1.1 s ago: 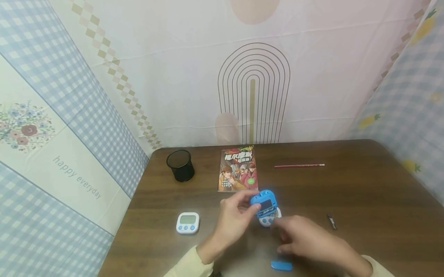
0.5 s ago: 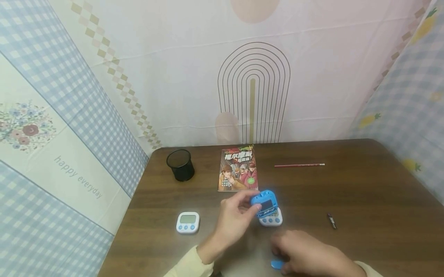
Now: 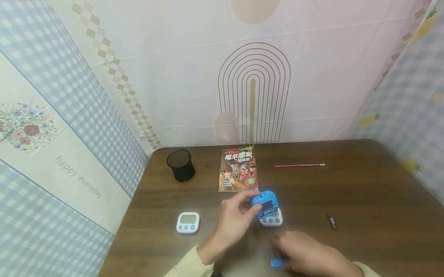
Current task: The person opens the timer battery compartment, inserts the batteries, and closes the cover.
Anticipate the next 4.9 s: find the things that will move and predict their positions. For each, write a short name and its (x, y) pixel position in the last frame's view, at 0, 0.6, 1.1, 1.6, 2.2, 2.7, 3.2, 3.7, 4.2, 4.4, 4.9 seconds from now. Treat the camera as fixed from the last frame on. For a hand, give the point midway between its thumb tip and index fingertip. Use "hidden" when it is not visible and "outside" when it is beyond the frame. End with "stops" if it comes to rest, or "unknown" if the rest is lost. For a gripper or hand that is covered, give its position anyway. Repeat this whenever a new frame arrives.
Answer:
blue battery cover: (278, 263) (279, 266) (277, 259) (274, 252) (269, 245) (269, 235) (272, 221) (272, 216) stops
right hand: (283, 264) (282, 267) (282, 264) (276, 257) (271, 249) (270, 236) (274, 221) (280, 215) (280, 211) stops

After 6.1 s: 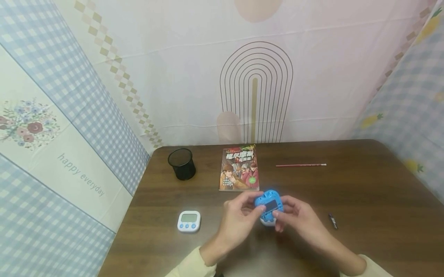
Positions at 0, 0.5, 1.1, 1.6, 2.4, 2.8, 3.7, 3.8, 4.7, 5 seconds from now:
left hand: (267, 200) (267, 200) (268, 201) (266, 200) (266, 201) (266, 200) (273, 211) stops

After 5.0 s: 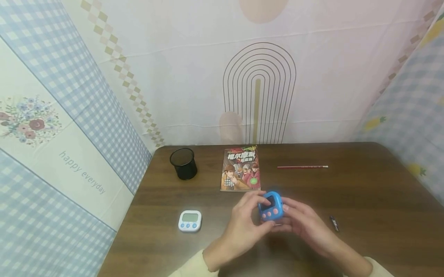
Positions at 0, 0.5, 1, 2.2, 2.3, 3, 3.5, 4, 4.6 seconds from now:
blue digital timer: (271, 206) (269, 207) (263, 205) (242, 210) (242, 210) (244, 213) stops
left hand: (273, 214) (272, 215) (266, 214) (244, 215) (244, 215) (243, 221) (244, 223) (244, 220) (223, 207)
right hand: (276, 204) (277, 205) (274, 201) (250, 209) (250, 208) (252, 212) stops

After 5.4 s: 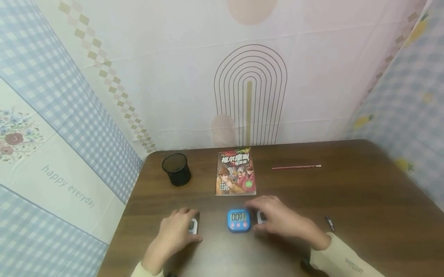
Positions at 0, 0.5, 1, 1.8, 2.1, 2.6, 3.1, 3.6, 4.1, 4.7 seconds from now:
white timer with blue buttons: (193, 225) (194, 226) (194, 226) (200, 218) (203, 216) (213, 212) (223, 207) (235, 202) (245, 200) (252, 202)
left hand: (202, 225) (201, 229) (201, 229) (206, 215) (210, 213) (220, 208) (230, 203) (242, 199) (253, 198) (260, 201)
right hand: (251, 217) (251, 216) (251, 216) (251, 216) (251, 216) (251, 214) (251, 213) (247, 209) (250, 198) (252, 199)

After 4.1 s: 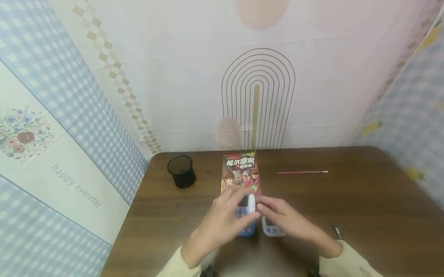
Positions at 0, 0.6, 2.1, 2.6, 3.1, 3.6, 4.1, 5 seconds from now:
white timer with blue buttons: (250, 204) (258, 205) (261, 201) (260, 200) (260, 200) (260, 200) (258, 197) (253, 193)
white battery cover: hidden hidden (258, 212) (259, 213) (259, 214) (259, 214) (260, 210) (259, 223)
left hand: (258, 202) (265, 206) (256, 198) (256, 199) (256, 198) (255, 198) (254, 197) (249, 191)
right hand: (255, 202) (257, 203) (260, 202) (259, 203) (260, 202) (259, 203) (261, 203) (258, 224)

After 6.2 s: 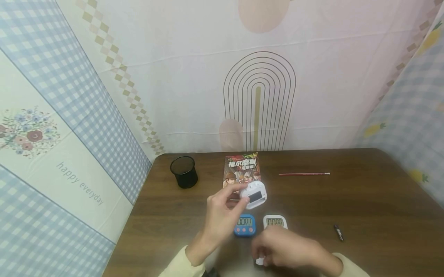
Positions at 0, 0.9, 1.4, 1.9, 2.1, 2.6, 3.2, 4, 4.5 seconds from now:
white battery cover: (261, 261) (264, 268) (264, 268) (268, 268) stops
right hand: (262, 261) (268, 265) (270, 264) (267, 258) (268, 257) (282, 250) (302, 235) (322, 228) (332, 229)

